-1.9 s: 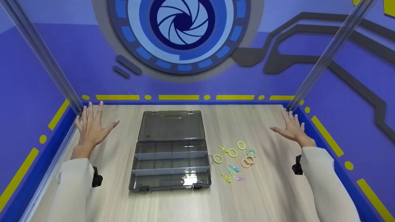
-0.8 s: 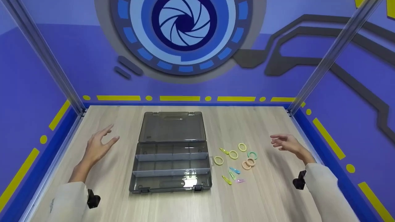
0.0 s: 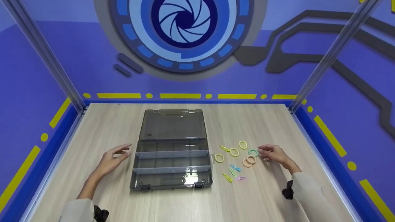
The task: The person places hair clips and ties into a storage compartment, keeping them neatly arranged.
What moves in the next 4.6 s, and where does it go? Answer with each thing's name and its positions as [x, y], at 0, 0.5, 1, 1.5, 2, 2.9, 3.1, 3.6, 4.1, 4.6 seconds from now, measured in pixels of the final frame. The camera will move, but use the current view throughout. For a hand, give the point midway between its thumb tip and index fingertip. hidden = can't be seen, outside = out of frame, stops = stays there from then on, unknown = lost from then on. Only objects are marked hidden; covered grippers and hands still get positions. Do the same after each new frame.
mint green hair tie: [253, 153] [253, 153] [252, 153] [257, 151] [258, 148] [258, 145] [258, 140] [250, 140] [235, 143] [221, 149]
left hand: [134, 151] [137, 161] [138, 163] [138, 167] stops
right hand: [262, 152] [256, 152] [256, 152] [261, 152] [263, 148] [263, 144] [263, 139] [254, 139] [241, 144] [227, 149]

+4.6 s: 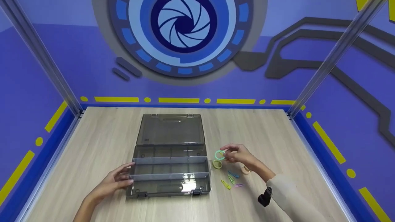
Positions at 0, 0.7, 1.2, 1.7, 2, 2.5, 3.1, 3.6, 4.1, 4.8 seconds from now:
mint green hair tie: [220, 155] [205, 161] [192, 161] [183, 161] [177, 162] [169, 164] [159, 166] [152, 167] [146, 170] [140, 174]
right hand: [225, 155] [210, 160] [198, 160] [189, 160] [183, 161] [174, 164] [165, 167] [159, 168] [153, 170] [147, 173]

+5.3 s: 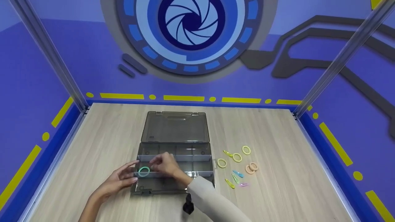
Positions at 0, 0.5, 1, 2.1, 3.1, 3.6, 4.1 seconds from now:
peach hair tie: [254, 166] [254, 166] [254, 166] [254, 166] [253, 166] [254, 165] [249, 158]
right hand: [155, 167] [171, 163] [205, 151] [256, 153] [257, 166] [256, 165] [253, 158]

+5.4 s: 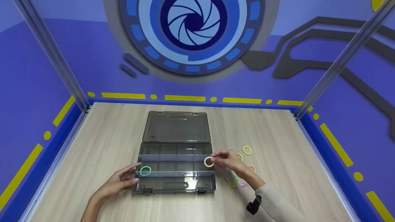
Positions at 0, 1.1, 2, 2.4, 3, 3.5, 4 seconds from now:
peach hair tie: [209, 162] [188, 165] [171, 167] [163, 167] [159, 169] stops
right hand: [214, 161] [192, 164] [176, 166] [169, 167] [165, 169] stops

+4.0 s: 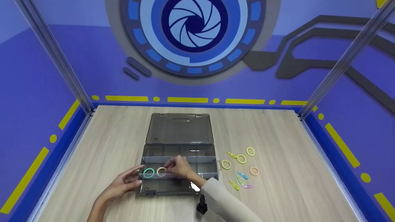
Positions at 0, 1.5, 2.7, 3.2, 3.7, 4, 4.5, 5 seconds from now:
right hand: [169, 171] [209, 159] [257, 161] [265, 167] [264, 170] [260, 170] stops

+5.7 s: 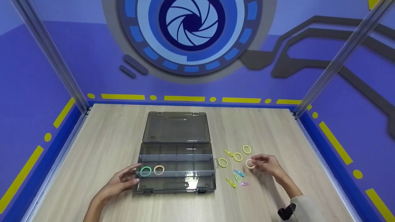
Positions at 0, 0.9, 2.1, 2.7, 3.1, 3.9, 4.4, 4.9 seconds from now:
peach hair tie: [251, 163] [241, 162] [221, 161] [206, 165] [201, 165] [188, 165] [178, 167] [172, 167]
right hand: [254, 162] [246, 161] [225, 161] [210, 164] [205, 164] [192, 164] [183, 166] [178, 166]

